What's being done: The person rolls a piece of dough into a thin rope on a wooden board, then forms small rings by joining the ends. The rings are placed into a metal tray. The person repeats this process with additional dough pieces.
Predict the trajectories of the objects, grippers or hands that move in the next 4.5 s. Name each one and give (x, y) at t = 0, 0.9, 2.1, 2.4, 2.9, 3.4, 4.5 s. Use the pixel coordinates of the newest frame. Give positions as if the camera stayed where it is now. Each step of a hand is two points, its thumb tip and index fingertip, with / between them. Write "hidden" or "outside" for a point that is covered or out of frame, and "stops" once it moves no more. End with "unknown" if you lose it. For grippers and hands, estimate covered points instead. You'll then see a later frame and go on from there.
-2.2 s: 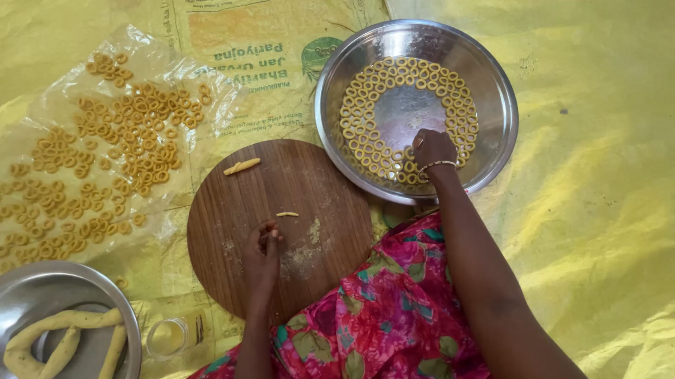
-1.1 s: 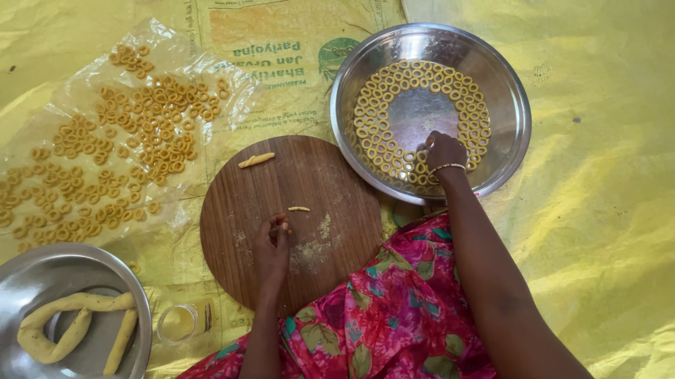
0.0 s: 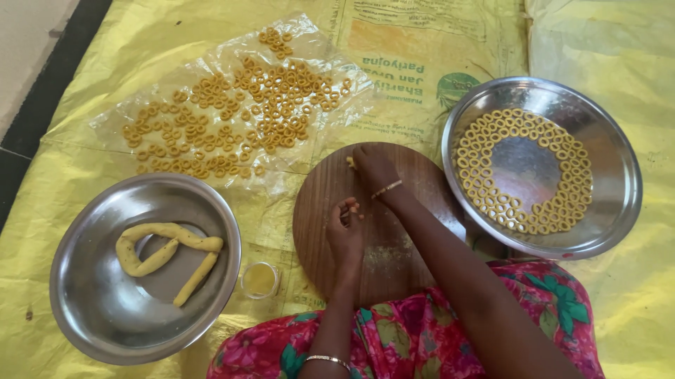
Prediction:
yellow dough rope: (351, 161) (387, 220) hidden hidden (393, 209) hidden (374, 204)
right hand: (354, 164)/(357, 158) (393, 234)/(388, 207) (352, 171)/(357, 144) (364, 228)/(358, 204) (400, 228)/(399, 207) (353, 182)/(365, 150) (383, 216)/(379, 200)

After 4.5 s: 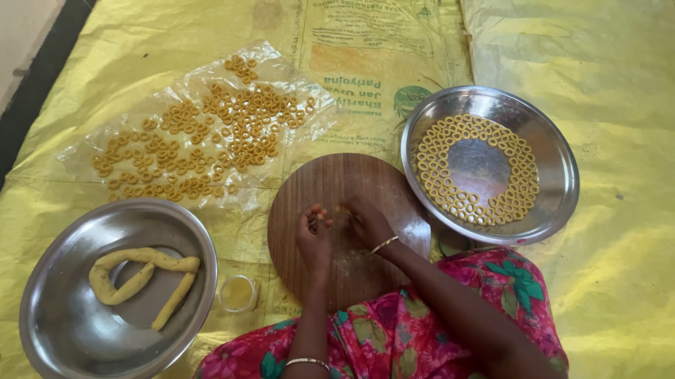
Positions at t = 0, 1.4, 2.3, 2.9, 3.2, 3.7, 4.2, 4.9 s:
yellow dough rope: (340, 211) hidden (371, 216) hidden hidden hidden hidden (355, 216)
right hand: (349, 222)/(345, 207) (327, 200)/(321, 173) (382, 221)/(376, 207) (328, 199)/(337, 168) (355, 258)/(350, 226) (323, 209)/(323, 176) (338, 205)/(331, 180) (364, 231)/(361, 202)

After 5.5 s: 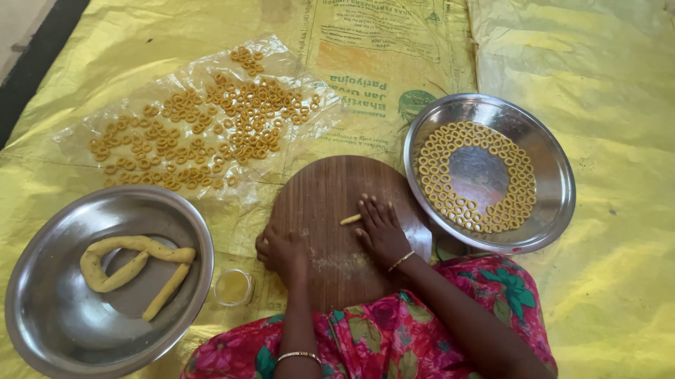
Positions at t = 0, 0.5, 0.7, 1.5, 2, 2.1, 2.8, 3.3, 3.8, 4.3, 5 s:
yellow dough rope: (355, 218) (357, 223) (341, 201) (361, 214) hidden hidden hidden hidden hidden (372, 233) (354, 228)
left hand: (292, 232)/(268, 224) (329, 245)/(268, 226) stops
right hand: (359, 230)/(362, 202) (368, 244)/(367, 215) (341, 192)/(343, 165) (375, 216)/(372, 205) (322, 170)/(334, 144) (324, 181)/(337, 155) (314, 190)/(319, 161) (354, 223)/(347, 214) (347, 205)/(350, 177) (353, 269)/(354, 234) (328, 232)/(331, 201)

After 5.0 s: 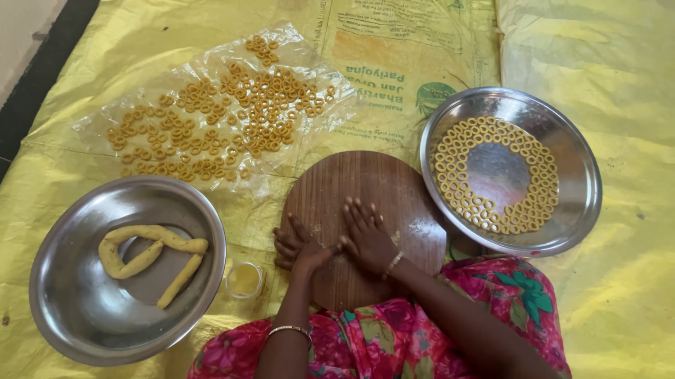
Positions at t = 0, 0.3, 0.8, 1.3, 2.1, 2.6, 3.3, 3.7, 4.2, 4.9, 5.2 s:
yellow dough rope: (368, 228) (361, 226) hidden hidden (366, 200) (365, 228) (350, 200) (370, 227) (359, 203) (360, 192) (372, 220)
left hand: (345, 244)/(285, 216) (344, 245)/(284, 215) (345, 246)/(287, 216) (346, 246)/(288, 217) (330, 224)/(290, 215) (327, 219)/(289, 211) (328, 220)/(288, 213) (329, 219)/(287, 211) (331, 221)/(289, 211) stops
right hand: (343, 232)/(346, 201) (369, 232)/(368, 206) (342, 182)/(348, 153) (340, 193)/(340, 166) (327, 208)/(322, 180) (349, 257)/(343, 227) (348, 199)/(354, 169) (384, 255)/(383, 224) (359, 204)/(362, 174) (341, 192)/(349, 162) (363, 249)/(362, 218)

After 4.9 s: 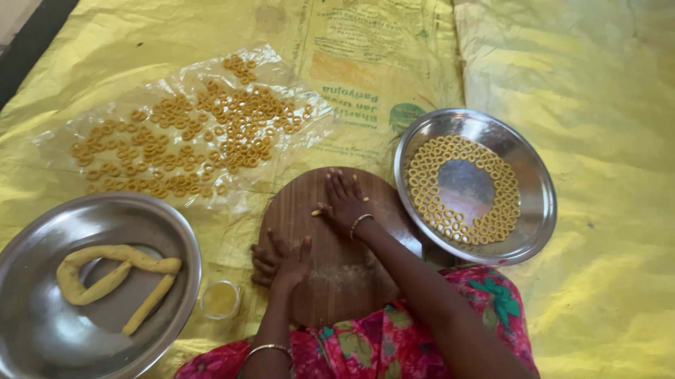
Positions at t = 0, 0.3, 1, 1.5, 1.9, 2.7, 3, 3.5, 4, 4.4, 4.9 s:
yellow dough rope: (340, 206) (351, 233) (344, 231) (345, 207) (343, 230) (340, 227) (340, 224) (341, 217) (337, 221) (344, 235) (344, 236)
left hand: (311, 238)/(267, 230) (314, 236)/(274, 227) (311, 232)/(269, 224) (306, 231)/(272, 226) (305, 229)/(270, 224) (302, 229)/(270, 224) (303, 229)/(271, 224) (300, 229)/(271, 224) stops
right hand: (321, 206)/(329, 176) (342, 263)/(342, 232) (327, 261)/(319, 235) (302, 215)/(301, 188) (313, 266)/(308, 236) (307, 263)/(303, 234) (307, 257)/(301, 228) (304, 245)/(299, 217) (304, 243)/(303, 215) (314, 279)/(311, 248) (313, 283)/(307, 252)

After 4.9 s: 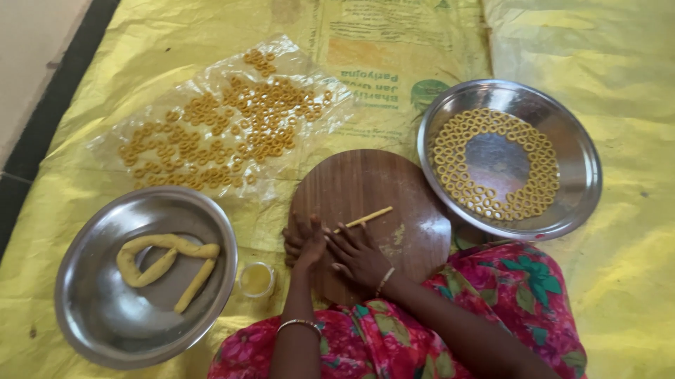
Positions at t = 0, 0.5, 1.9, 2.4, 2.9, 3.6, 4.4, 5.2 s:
yellow dough rope: (362, 220) (356, 213) (359, 208) (361, 211) (363, 213) (359, 199) (367, 213) (364, 207)
right hand: (334, 266)/(327, 237) (327, 245)/(320, 219) (338, 232)/(336, 204) (346, 237)/(343, 210) (350, 243)/(350, 214) (344, 208)/(346, 181) (363, 237)/(363, 208) (340, 234)/(336, 207)

